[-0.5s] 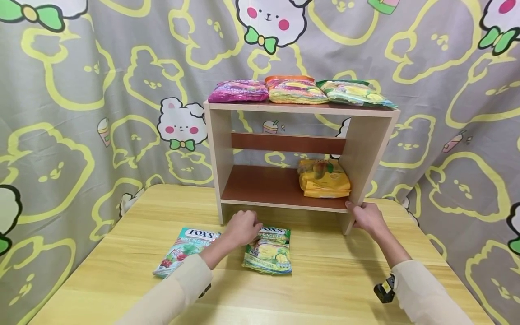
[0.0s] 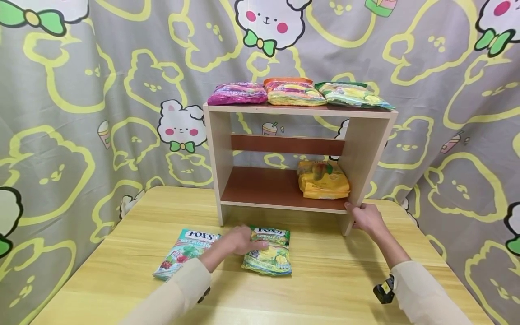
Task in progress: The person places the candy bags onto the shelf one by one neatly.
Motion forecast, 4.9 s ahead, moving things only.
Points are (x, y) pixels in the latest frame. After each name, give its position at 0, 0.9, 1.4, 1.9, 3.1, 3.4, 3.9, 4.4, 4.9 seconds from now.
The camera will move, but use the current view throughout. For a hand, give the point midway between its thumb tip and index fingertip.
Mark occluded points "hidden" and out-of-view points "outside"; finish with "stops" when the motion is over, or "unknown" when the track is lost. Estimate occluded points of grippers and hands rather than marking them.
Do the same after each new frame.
green and yellow Fox's candy bag: (268, 251) (268, 249) (269, 246) (271, 247) (279, 239) (281, 210) (273, 191) (275, 194) (276, 194)
left hand: (258, 250) (257, 234) (258, 228) (267, 241) (281, 231) (279, 201) (268, 185) (268, 188) (268, 190)

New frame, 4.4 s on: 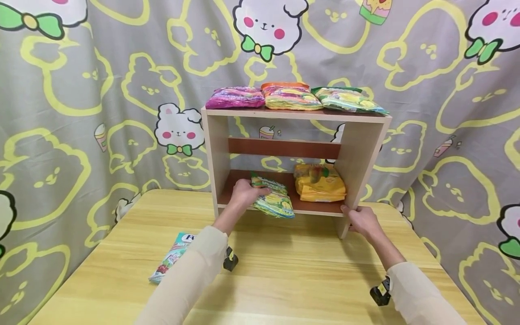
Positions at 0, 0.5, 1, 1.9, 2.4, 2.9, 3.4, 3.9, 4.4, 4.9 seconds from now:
green and yellow Fox's candy bag: (272, 197) (274, 196) (276, 196) (273, 194) (272, 195) (272, 196) (275, 190) (277, 186) (278, 185) hidden
left hand: (265, 190) (266, 192) (266, 194) (287, 202) (286, 216) (286, 214) (291, 202) (293, 197) (295, 198) unknown

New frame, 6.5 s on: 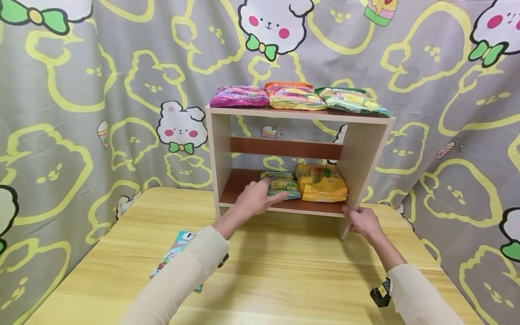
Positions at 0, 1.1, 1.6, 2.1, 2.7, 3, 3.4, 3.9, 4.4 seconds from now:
teal Fox's candy bag: (176, 252) (176, 252) (186, 259) (186, 258) (191, 250) (193, 247) (196, 244) (196, 243) (203, 240)
left hand: (279, 189) (210, 218) (188, 238) (182, 251) (189, 240) (193, 233) (200, 228) (203, 228) (212, 228)

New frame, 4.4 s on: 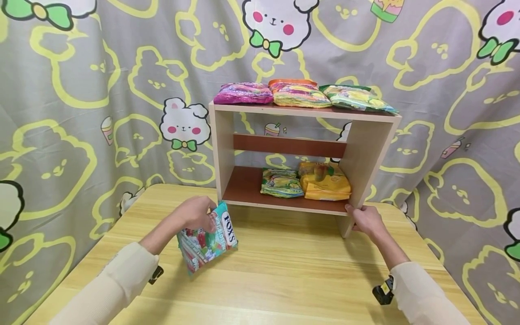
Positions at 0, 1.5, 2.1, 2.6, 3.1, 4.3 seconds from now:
teal Fox's candy bag: (207, 237) (258, 176) (256, 179) (254, 183) (254, 185) (249, 183)
left hand: (214, 225) (253, 166) (253, 171) (250, 168) (258, 177) (267, 184)

